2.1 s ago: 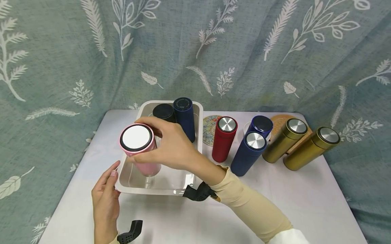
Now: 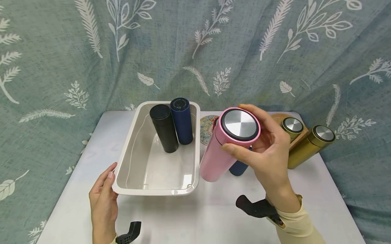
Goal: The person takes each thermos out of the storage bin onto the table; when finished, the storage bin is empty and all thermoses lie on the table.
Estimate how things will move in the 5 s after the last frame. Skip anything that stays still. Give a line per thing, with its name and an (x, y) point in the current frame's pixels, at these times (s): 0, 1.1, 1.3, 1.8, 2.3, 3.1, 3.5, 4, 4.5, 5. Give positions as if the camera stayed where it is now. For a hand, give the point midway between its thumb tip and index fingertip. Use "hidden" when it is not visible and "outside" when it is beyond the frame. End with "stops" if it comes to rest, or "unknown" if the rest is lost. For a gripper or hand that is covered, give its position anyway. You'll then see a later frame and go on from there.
pink thermos: (222, 149) (259, 163) (270, 161) (277, 161) (274, 156) (269, 154) stops
right hand: (224, 127) (264, 144) (277, 142) (281, 143) (276, 139) (272, 139) (270, 140) stops

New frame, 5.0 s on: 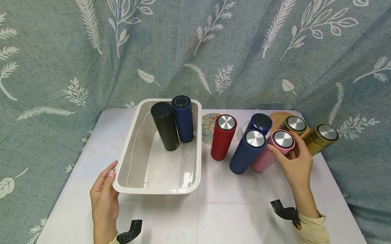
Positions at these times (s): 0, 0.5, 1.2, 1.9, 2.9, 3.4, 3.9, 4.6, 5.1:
right hand: (271, 139) (272, 139) (274, 139) (278, 141) (285, 140) (285, 137) (248, 130) (214, 123) (200, 118)

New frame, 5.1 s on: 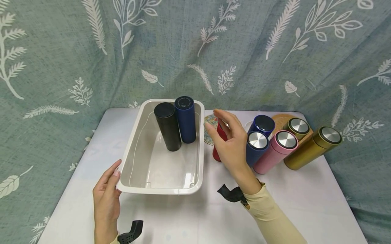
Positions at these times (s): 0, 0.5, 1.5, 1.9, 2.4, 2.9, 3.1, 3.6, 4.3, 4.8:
right hand: (203, 118) (181, 113) (155, 105) (152, 107) (150, 108) (150, 112) (149, 114) stops

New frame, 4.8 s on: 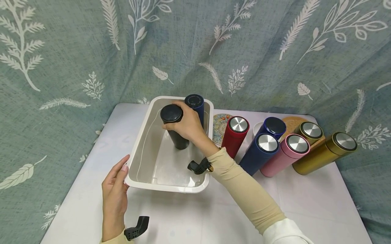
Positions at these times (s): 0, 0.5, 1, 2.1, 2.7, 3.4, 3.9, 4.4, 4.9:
black thermos: (176, 130) (176, 132) (177, 131) (182, 126) (186, 130) (200, 133) (215, 133) (237, 139) (250, 148)
right hand: (161, 113) (161, 114) (163, 112) (169, 107) (174, 110) (192, 112) (214, 114) (240, 119) (255, 127)

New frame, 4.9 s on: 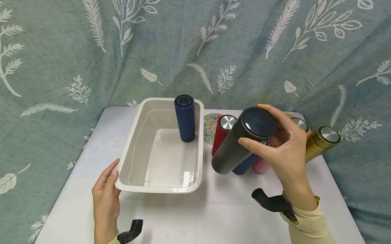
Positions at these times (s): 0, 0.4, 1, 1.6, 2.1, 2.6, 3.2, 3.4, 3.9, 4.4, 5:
black thermos: (238, 145) (248, 155) (267, 164) (284, 172) (297, 170) (300, 166) (298, 161) (296, 160) stops
right hand: (242, 124) (253, 135) (275, 144) (294, 154) (309, 153) (308, 149) (304, 145) stops

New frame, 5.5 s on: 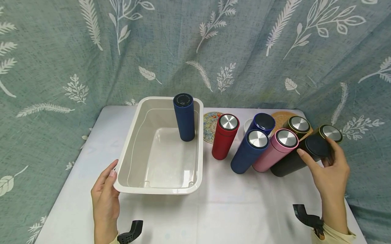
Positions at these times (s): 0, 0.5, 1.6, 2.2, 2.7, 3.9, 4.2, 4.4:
right hand: (306, 143) (305, 143) (308, 145) (311, 139) (304, 132) (244, 115) (232, 113) (222, 112)

